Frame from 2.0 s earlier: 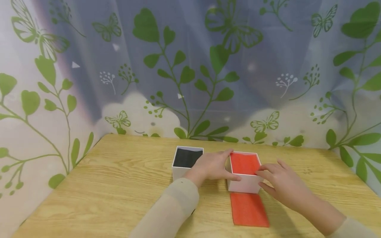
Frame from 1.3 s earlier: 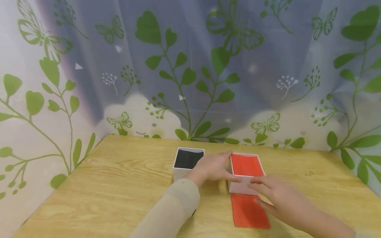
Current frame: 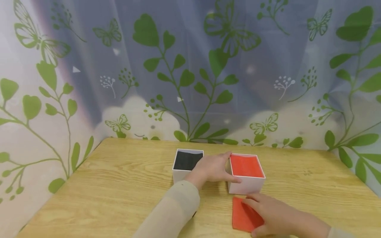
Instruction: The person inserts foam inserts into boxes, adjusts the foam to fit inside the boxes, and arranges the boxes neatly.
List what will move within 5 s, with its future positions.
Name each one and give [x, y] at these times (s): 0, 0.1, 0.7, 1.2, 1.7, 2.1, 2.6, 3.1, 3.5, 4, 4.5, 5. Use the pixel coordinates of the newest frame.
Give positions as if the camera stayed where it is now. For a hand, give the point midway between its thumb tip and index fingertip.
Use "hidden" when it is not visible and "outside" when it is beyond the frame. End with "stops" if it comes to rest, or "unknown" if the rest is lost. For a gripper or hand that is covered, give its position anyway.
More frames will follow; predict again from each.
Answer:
red foam sheet: [249, 215] [249, 215] [250, 218] [251, 216] [252, 212] [255, 203] [255, 191] [249, 179] [247, 172] [246, 169] [245, 166] [245, 165]
right hand: [242, 212] [241, 212] [239, 209] [240, 208] [241, 205] [245, 198] [247, 188] [247, 184] [245, 178] [244, 175] [242, 173] [242, 170]

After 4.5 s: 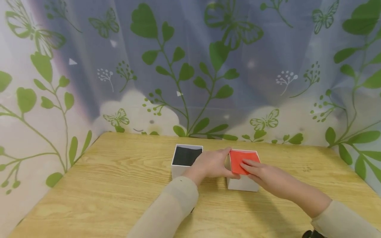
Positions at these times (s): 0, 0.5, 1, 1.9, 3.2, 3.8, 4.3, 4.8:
left hand: [233, 159] [234, 159] [233, 159] [231, 158] [231, 158] [234, 159] [235, 154] [232, 148]
right hand: [242, 169] [241, 167] [241, 166] [231, 172] [230, 171] [249, 174] [250, 175] [237, 176]

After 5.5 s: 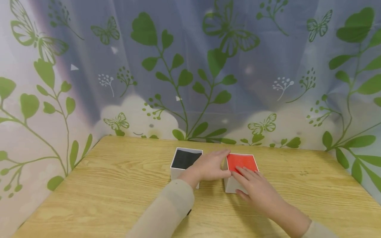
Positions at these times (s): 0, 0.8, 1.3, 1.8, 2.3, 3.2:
right hand: [231, 179] [225, 168] [226, 169] [241, 170] stops

